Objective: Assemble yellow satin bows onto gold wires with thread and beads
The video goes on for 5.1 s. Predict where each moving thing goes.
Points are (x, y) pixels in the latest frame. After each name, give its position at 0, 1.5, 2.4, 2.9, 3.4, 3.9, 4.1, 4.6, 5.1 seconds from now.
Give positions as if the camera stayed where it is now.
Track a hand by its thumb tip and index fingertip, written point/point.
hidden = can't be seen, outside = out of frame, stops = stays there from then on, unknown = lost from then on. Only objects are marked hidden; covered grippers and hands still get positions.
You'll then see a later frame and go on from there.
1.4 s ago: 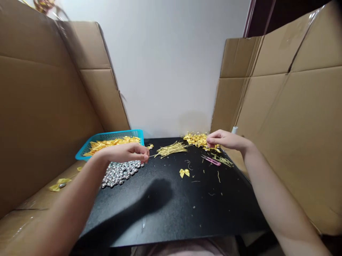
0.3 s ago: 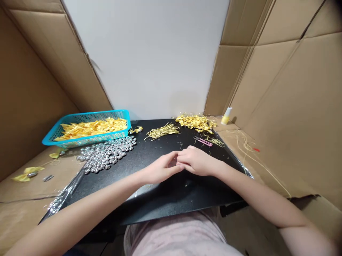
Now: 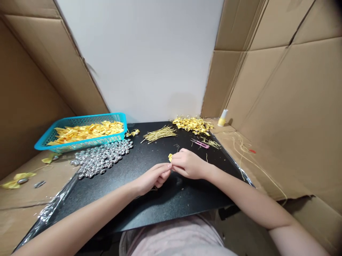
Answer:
thin gold thread: (156, 188) (169, 167) (168, 168) (169, 165) (168, 164) (166, 165) (166, 169) (168, 165) (164, 158)
left hand: (174, 164)/(163, 175) (167, 166)/(164, 173) (167, 168)/(165, 175) (166, 168)/(166, 174) (165, 167)/(163, 174) (165, 166)/(162, 174) (166, 167)/(163, 176) (164, 167)/(161, 174) (164, 159)/(159, 167)
right hand: (171, 168)/(174, 170) (172, 166)/(175, 168) (170, 178)/(168, 170) (171, 166)/(172, 168) (173, 162)/(174, 165) (179, 156)/(176, 148) (170, 168)/(169, 171) (175, 160)/(176, 165) (164, 159)/(173, 167)

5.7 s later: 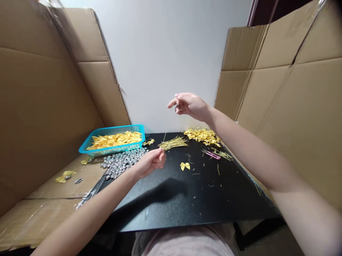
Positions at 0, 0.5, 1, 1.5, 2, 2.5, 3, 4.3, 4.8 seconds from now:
thin gold thread: (165, 135) (152, 173) hidden hidden hidden hidden hidden hidden hidden
left hand: (163, 149)/(159, 162) (134, 190)/(122, 204) (180, 169)/(179, 173) (180, 158)/(176, 167) (179, 158)/(183, 158) (185, 169)/(187, 172) (183, 164)/(183, 170) stops
right hand: (173, 97)/(178, 106) (175, 160)/(179, 166) (178, 169)/(181, 174) (184, 163)/(186, 170) (185, 165)/(189, 172) (185, 167)/(190, 173) (183, 165)/(182, 162) (182, 165)/(184, 167) (184, 163)/(184, 162)

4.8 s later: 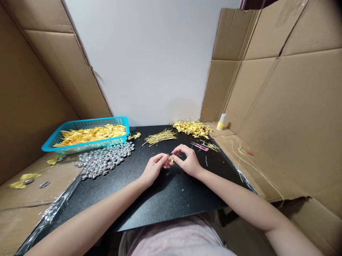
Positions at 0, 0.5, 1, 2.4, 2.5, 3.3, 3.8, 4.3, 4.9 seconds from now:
thin gold thread: hidden hidden hidden (168, 164) (168, 165) (167, 159) (168, 153) (168, 152) (167, 160)
left hand: (170, 155)/(171, 162) (171, 158)/(174, 164) (170, 157)/(170, 163) (168, 165)/(162, 171) (167, 166)/(161, 172) (166, 158)/(160, 165) (165, 154)/(164, 161) (167, 154)/(166, 161) (168, 158)/(165, 166)
right hand: (172, 156)/(172, 156) (170, 157)/(170, 159) (171, 155)/(170, 155) (169, 161)/(172, 164) (169, 163)/(172, 166) (169, 160)/(173, 162) (167, 160)/(170, 160) (170, 157)/(175, 155) (174, 159)/(174, 160)

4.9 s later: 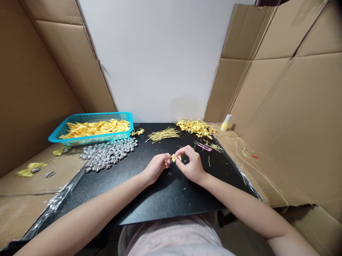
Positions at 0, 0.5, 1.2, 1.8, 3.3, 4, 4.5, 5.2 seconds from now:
thin gold thread: (170, 158) (170, 162) (171, 164) (170, 161) (170, 151) (161, 174) stops
left hand: (171, 156)/(167, 163) (170, 160)/(166, 166) (171, 164)/(161, 169) (171, 160)/(160, 166) (171, 150)/(168, 160) (167, 149)/(165, 161) (169, 150)/(167, 161) (168, 149)/(171, 152)
right hand: (178, 157)/(177, 159) (176, 158)/(176, 160) (174, 161)/(176, 161) (176, 161)/(175, 163) (175, 154)/(171, 149) (172, 157)/(167, 153) (172, 154)/(170, 154) (176, 157)/(176, 157)

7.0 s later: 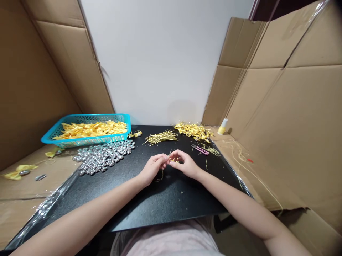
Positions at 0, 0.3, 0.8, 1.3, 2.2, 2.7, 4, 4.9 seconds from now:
thin gold thread: (161, 177) (161, 178) (162, 177) (161, 179) (161, 179) (157, 179) (157, 179) (161, 184)
left hand: (168, 157)/(168, 164) (166, 161)/(165, 167) (166, 162)/(163, 168) (168, 165)/(161, 171) (169, 163)/(164, 169) (172, 158)/(171, 165) (173, 162)/(174, 168) (176, 162)/(172, 166)
right hand: (169, 163)/(170, 160) (168, 164)/(171, 165) (170, 159)/(173, 162) (168, 162)/(172, 164) (168, 162)/(171, 166) (172, 160)/(175, 161) (179, 154)/(184, 155) (174, 158)/(176, 159)

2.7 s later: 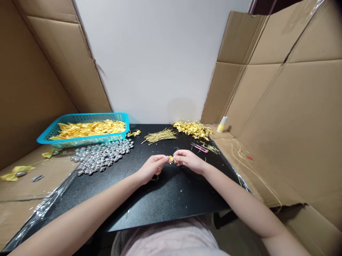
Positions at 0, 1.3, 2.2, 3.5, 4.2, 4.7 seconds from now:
thin gold thread: (156, 178) (157, 178) (160, 183) (159, 181) stops
right hand: (171, 158)/(174, 160) (178, 152)/(183, 153) (173, 157)/(175, 157) (171, 165)/(169, 161) (172, 164)/(176, 162) (171, 166)/(174, 157)

